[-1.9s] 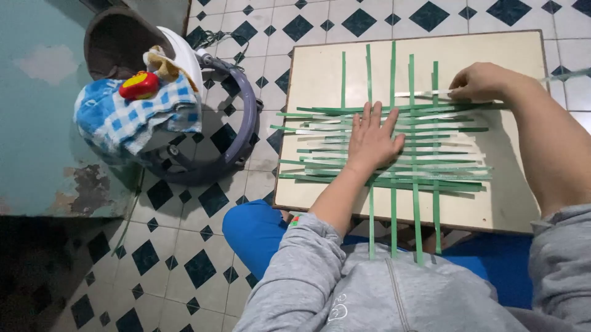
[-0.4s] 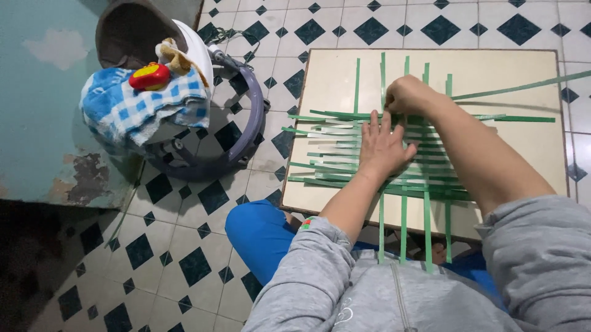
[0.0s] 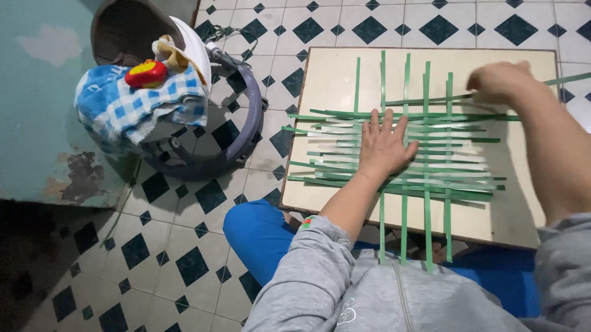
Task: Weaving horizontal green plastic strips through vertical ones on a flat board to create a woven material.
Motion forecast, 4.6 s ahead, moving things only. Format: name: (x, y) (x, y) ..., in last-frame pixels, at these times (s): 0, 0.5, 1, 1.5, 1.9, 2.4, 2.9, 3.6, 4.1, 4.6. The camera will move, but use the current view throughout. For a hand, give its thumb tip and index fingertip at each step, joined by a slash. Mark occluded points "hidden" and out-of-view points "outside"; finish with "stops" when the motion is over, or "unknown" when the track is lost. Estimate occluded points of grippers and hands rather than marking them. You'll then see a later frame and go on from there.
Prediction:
woven mat of green plastic strips: (404, 155) (404, 155) (404, 155) (404, 155) (404, 155) (404, 155) (404, 155) (406, 159) (408, 159) (421, 150)
single green plastic strip: (485, 93) (474, 103) (459, 101) (463, 103) (412, 99) (410, 101) (412, 109) hidden hidden hidden
left hand: (416, 141)/(404, 116) (414, 140)/(405, 116) (416, 143)/(401, 121) (414, 142)/(402, 122) (404, 149)/(395, 133) (414, 140)/(402, 118) (400, 130)/(379, 106) (382, 137)/(363, 104) (385, 212)/(380, 175) (359, 181)/(373, 173)
right hand: (470, 102)/(468, 94) (458, 104)/(454, 91) (371, 108)/(371, 107) (370, 110)/(372, 108) (325, 98)/(326, 97) (411, 104)/(409, 98) (419, 111)/(421, 107) (439, 157)/(445, 122) (433, 201)/(433, 169) (442, 211)/(449, 180)

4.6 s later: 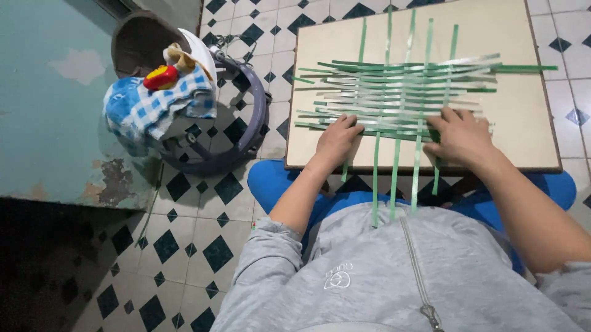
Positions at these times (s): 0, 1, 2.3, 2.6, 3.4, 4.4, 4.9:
woven mat of green plastic strips: (402, 100) (388, 102) (389, 107) (386, 108) (383, 105) (386, 102) (386, 107)
left hand: (349, 136)/(361, 127) (365, 142)/(353, 116) (371, 80)/(360, 64) (358, 102)/(354, 88) (343, 155)/(342, 152) (394, 148)/(383, 122) (361, 145)/(350, 131)
right hand: (424, 145)/(428, 119) (439, 142)/(442, 125) (378, 85)/(383, 61) (409, 101)/(407, 83) (385, 165)/(372, 136) (440, 144)/(427, 115) (442, 146)/(430, 122)

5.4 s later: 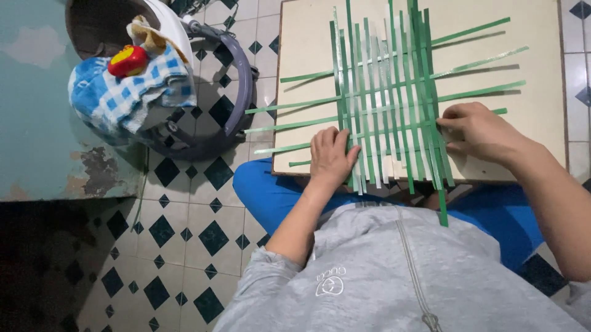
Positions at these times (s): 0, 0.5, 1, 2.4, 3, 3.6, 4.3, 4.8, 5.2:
woven mat of green plastic strips: (388, 101) (387, 99) (386, 99) (385, 96) (388, 96) (398, 85) (393, 62) (394, 59) (403, 84)
left hand: (357, 148)/(347, 135) (382, 166)/(370, 129) (385, 140)/(357, 105) (365, 82)/(341, 64) (345, 90)/(335, 70) (361, 84)/(358, 65) (354, 106)/(347, 85) (368, 86)/(358, 62) (367, 118)/(359, 90)
right hand: (449, 149)/(439, 125) (411, 170)/(410, 128) (411, 119)/(423, 89) (404, 72)/(423, 44) (416, 136)/(422, 114) (387, 184)/(383, 161) (429, 106)/(425, 108) (407, 95)/(411, 74) (412, 129)/(414, 107)

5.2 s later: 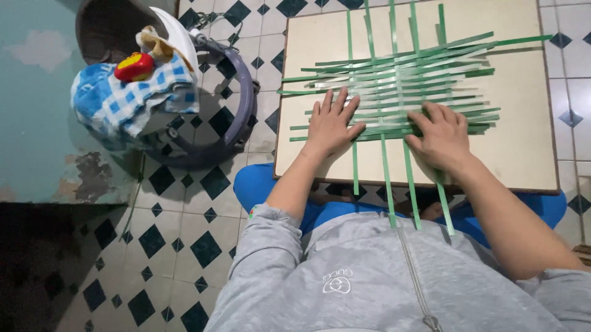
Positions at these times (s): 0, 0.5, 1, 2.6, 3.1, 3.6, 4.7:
woven mat of green plastic strips: (399, 94) (400, 89) (401, 95) (378, 96) (378, 96) (367, 93) (398, 88)
left hand: (365, 124)/(358, 99) (374, 92)/(361, 75) (379, 85)/(361, 77) (242, 166)/(234, 162) (239, 168)/(234, 163) (359, 81)/(343, 55) (364, 66)/(354, 47)
right hand: (407, 135)/(409, 115) (407, 108)/(411, 81) (425, 104)/(425, 78) unknown

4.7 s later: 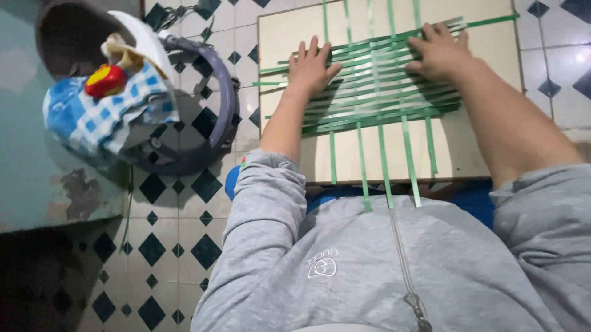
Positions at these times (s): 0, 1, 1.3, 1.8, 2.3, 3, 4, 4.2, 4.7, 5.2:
woven mat of green plastic strips: (377, 83) (375, 102) (370, 107) (363, 106) (370, 110) (374, 79) (374, 74) (372, 72) stops
left hand: (340, 63)/(329, 43) (332, 76)/(318, 46) (317, 84)/(312, 78) (304, 64)/(306, 45) (339, 97)/(333, 73) (356, 105)/(347, 86) (365, 85)/(347, 64) (365, 62)/(343, 31) (360, 59)/(337, 34) (362, 63)/(346, 33)
right hand: (405, 69)/(409, 43) (385, 152)/(386, 129) (452, 161)/(464, 145) (451, 135)/(451, 125) (448, 145)/(458, 128) (468, 98)/(471, 86) (388, 69)/(397, 48) (382, 53)/(391, 24) (384, 53)/(395, 25) (388, 78)/(391, 45)

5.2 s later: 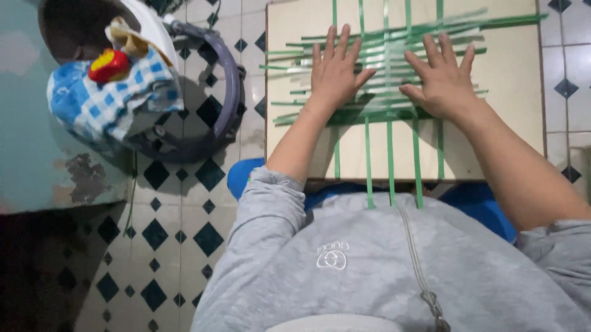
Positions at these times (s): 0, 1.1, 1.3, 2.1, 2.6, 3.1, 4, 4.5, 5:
woven mat of green plastic strips: (388, 76) (386, 87) (387, 82) (387, 91) (387, 81) stops
left hand: (375, 69)/(359, 36) (357, 79)/(343, 50) (358, 74)/(342, 45) (336, 121)/(334, 94) (333, 130)/(334, 74) stops
right hand: (400, 86)/(406, 51) (400, 90)/(413, 57) (406, 81)/(415, 51) (446, 126)/(443, 77) (445, 120)/(426, 59) (443, 115)/(422, 57) (433, 110)/(415, 59) (430, 112)/(424, 56) (431, 112)/(419, 58)

